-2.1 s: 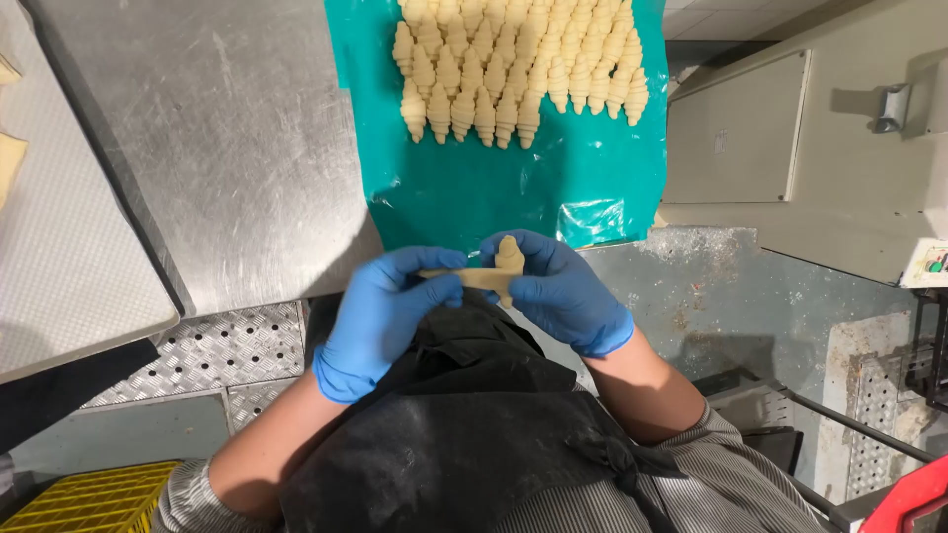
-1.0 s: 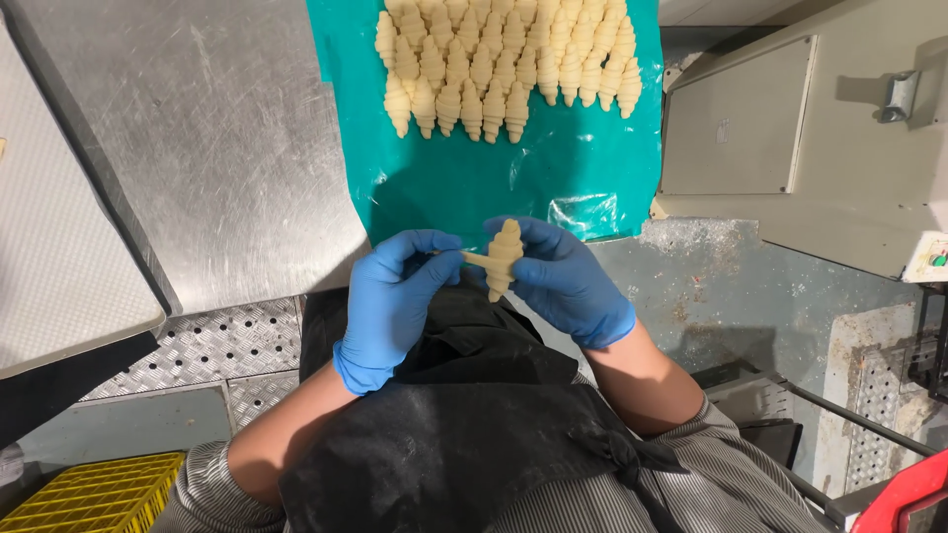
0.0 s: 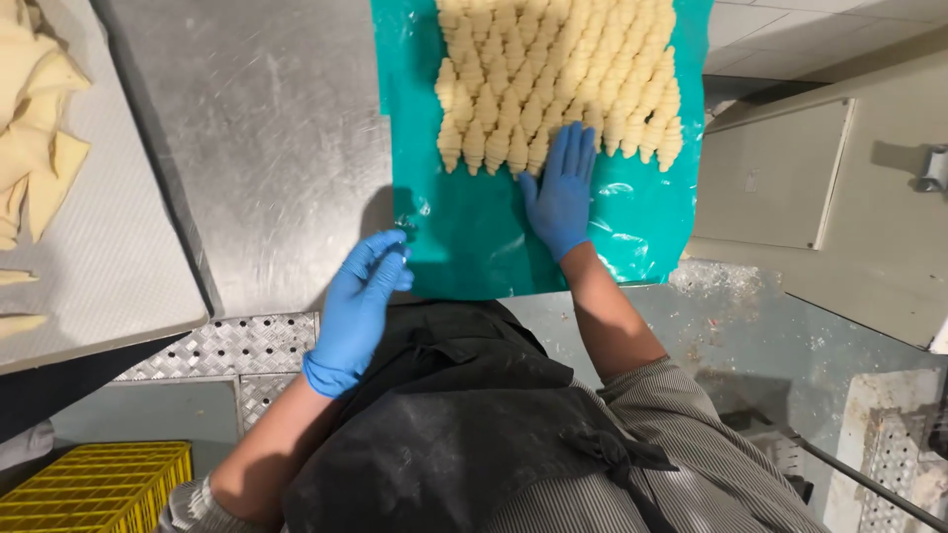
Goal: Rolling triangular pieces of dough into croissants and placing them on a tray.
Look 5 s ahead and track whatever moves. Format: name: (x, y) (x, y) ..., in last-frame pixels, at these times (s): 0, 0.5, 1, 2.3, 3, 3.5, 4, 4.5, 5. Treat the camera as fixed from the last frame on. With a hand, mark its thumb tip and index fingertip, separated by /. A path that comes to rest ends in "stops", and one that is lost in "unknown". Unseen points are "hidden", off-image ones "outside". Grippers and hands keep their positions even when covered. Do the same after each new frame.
rolled dough croissant: (560, 148) (579, 132) stops
croissant dough triangle: hidden hidden outside (318, 175) (314, 198) (293, 204) (313, 178) (297, 204) (330, 216)
croissant dough triangle: hidden hidden hidden (323, 177) (316, 197) (276, 210) (119, 181) (80, 194) (80, 194)
croissant dough triangle: hidden hidden hidden (323, 177) (316, 197) (276, 210) (119, 181) (80, 194) (80, 194)
left hand: (396, 261)/(402, 237) (5, 178)/outside (61, 80)/outside (297, 207)/(296, 174) (301, 212)/(304, 193) (244, 213)/(257, 198) (50, 188)/(62, 183) (291, 201)/(321, 195) (297, 240)/(302, 228)
right hand: (531, 169)/(571, 127) (539, 204)/(556, 176) (496, 219)/(501, 203) (331, 201)/(326, 176) (335, 207)/(332, 189) (325, 208)/(319, 192) (350, 187)/(349, 173) (301, 228)/(299, 212) (322, 196)/(320, 189)

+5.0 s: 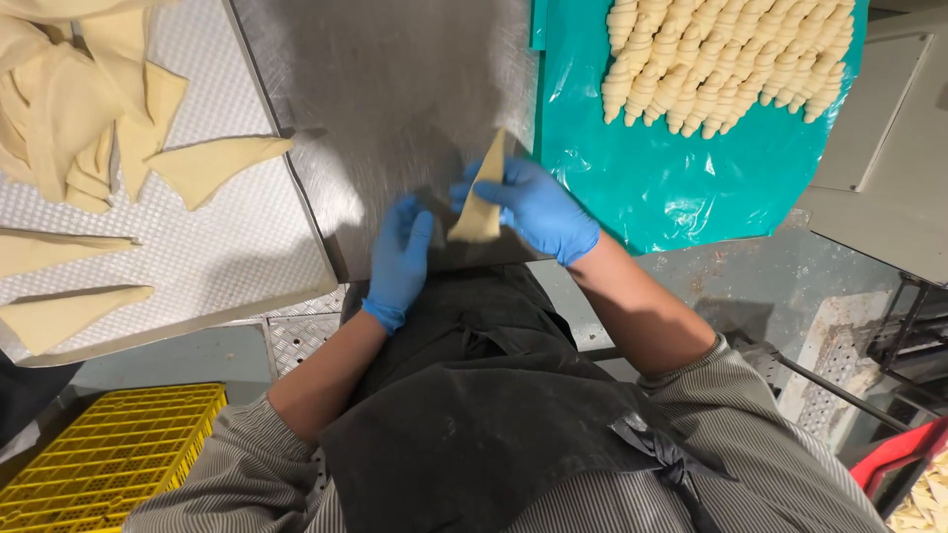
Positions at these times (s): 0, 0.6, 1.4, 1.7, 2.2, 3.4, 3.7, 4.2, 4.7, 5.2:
croissant dough triangle: (483, 200) (465, 157) (455, 167) (455, 169) (453, 168) (457, 168) (455, 153) (458, 164) (442, 172) (504, 241)
left hand: (431, 220)/(421, 202) (484, 279)/(491, 215) (441, 243)/(432, 208) (439, 238)/(435, 212) (439, 243)/(449, 231) (440, 252)/(453, 227) (447, 241)/(456, 201) (435, 215)/(424, 169) (405, 236)/(376, 195) (428, 263)/(440, 236)
right hand: (480, 179)/(468, 168) (455, 142)/(449, 132) (491, 182)/(487, 178) (476, 238)/(476, 220) (481, 238)/(467, 225) (483, 241)/(468, 225) (466, 244)/(468, 200) (464, 240)/(461, 196) (453, 189)/(441, 161) (535, 231)/(508, 195)

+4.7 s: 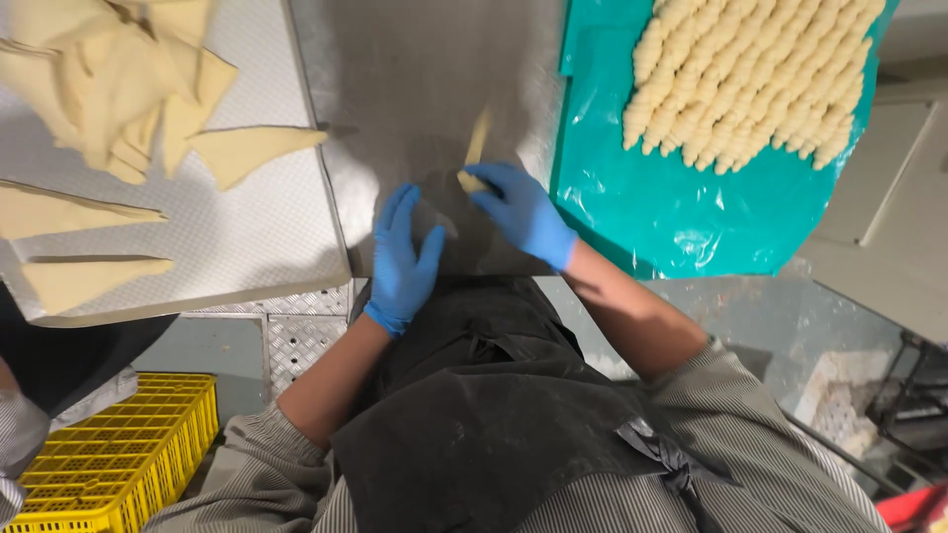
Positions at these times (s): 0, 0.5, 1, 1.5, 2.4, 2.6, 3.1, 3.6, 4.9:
croissant dough triangle: (474, 175) (537, 238) (560, 255) (571, 259) (579, 257) (634, 261) (775, 285) (812, 280) (765, 137)
croissant dough triangle: (246, 151) (246, 151) (246, 151) (246, 151) (246, 151) (246, 151) (246, 151) (246, 151) (206, 132)
croissant dough triangle: (246, 151) (246, 151) (246, 151) (246, 151) (246, 151) (246, 151) (246, 151) (246, 151) (204, 131)
left hand: (434, 231)/(412, 189) (463, 251)/(475, 228) (486, 254)/(500, 228) (462, 249)/(475, 224) (507, 250)/(518, 233) (559, 255)/(569, 241) (698, 275)/(706, 261) (769, 272)/(760, 255) (188, 150)/(155, 147)
right hand: (482, 191)/(474, 165) (565, 229)/(541, 195) (565, 260)/(547, 217) (578, 266)/(555, 216) (575, 270)/(553, 222) (636, 266)/(611, 221) (763, 295)/(729, 253) (789, 287)/(766, 260) (679, 199)/(697, 170)

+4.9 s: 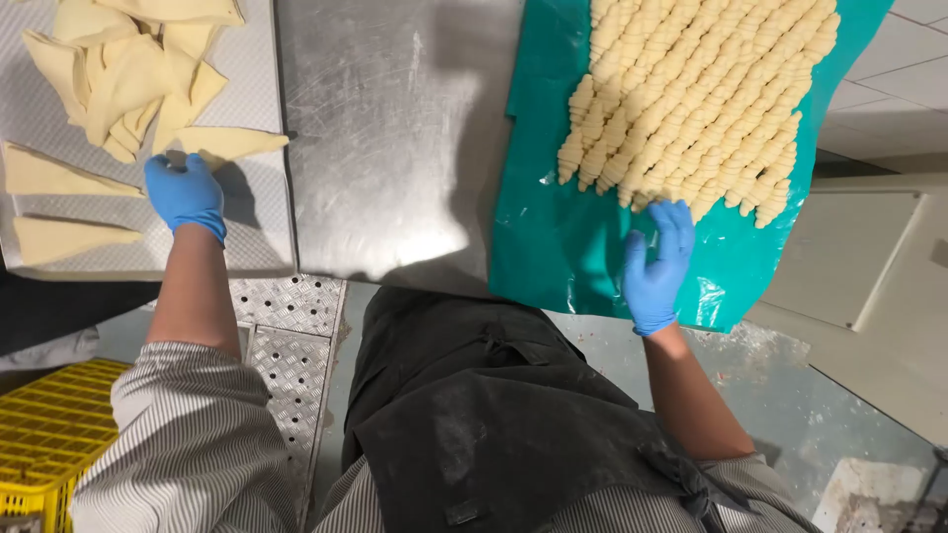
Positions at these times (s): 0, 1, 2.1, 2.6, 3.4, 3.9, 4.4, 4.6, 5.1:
croissant dough triangle: (219, 144) (388, 172) (461, 165) (464, 213) (464, 186) (465, 163) (454, 184) (461, 195) (463, 186)
croissant dough triangle: (219, 144) (385, 170) (274, 169) stops
left hand: (199, 156)/(171, 151) (376, 199)/(379, 185) (347, 213)/(357, 205) (453, 220)/(465, 209) (469, 294)/(476, 239) (466, 298)/(477, 242) (434, 253)/(438, 229) (432, 256)/(442, 248) (437, 277)/(453, 247)
right hand: (635, 234)/(650, 208) (386, 205)/(395, 170) (458, 192)/(457, 181) (469, 191)/(456, 187) (454, 164)/(452, 158) (469, 77)/(470, 73) (455, 226)/(455, 207) (459, 253)/(456, 232) (462, 270)/(460, 242)

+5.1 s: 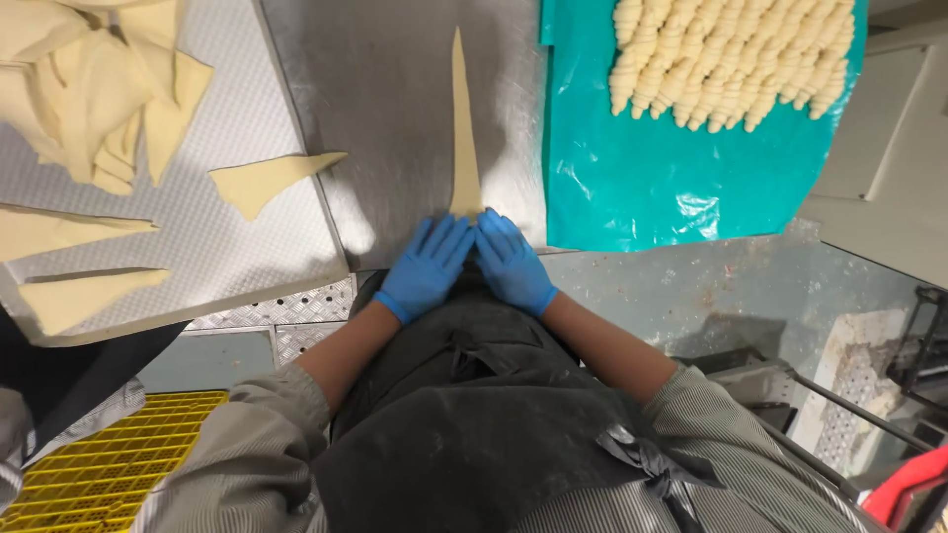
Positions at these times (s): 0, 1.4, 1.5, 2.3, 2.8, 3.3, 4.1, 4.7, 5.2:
croissant dough triangle: (465, 160) (458, 144) (455, 141) (495, 246) (615, 324) (775, 329) (842, 312) (832, 304) (794, 290)
left hand: (456, 265)/(468, 231) (416, 248)/(393, 203) (410, 245)/(386, 200) (447, 246)/(460, 225) (522, 301)/(536, 269) (601, 307)/(606, 279) (658, 296)/(662, 271) (649, 280)/(651, 258) (664, 273)/(668, 253)
right hand: (482, 254)/(475, 225) (451, 226)/(447, 184) (451, 224)/(446, 183) (509, 221)/(491, 182) (596, 291)/(562, 246) (717, 305)/(678, 261) (762, 284)/(715, 244) (752, 282)/(706, 238) (725, 274)/(685, 236)

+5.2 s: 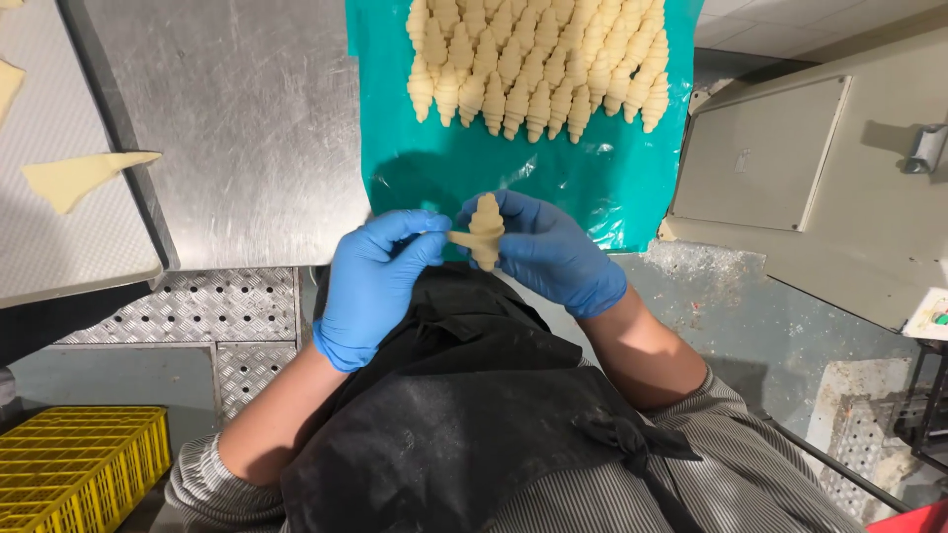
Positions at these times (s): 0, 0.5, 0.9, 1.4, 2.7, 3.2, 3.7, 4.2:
croissant dough triangle: (486, 232) (526, 242) (668, 133) (616, 130) (491, 106) stops
croissant dough triangle: (77, 178) (77, 178) (77, 178) (77, 178) (273, 199) (309, 195) (297, 157) (292, 146)
left hand: (437, 240)/(444, 220) (478, 247)/(481, 225) (478, 248)/(478, 215) (455, 253)/(459, 227) (240, 218)/(251, 197) (309, 255)/(304, 216) (340, 280)/(337, 222) (322, 263)/(320, 212)
right hand: (502, 240)/(477, 206) (526, 257)/(493, 221) (657, 143)/(660, 120) (567, 150)/(618, 100) (267, 159)/(252, 164) (299, 184)/(305, 176) (262, 90)/(266, 83) (256, 68)/(266, 74)

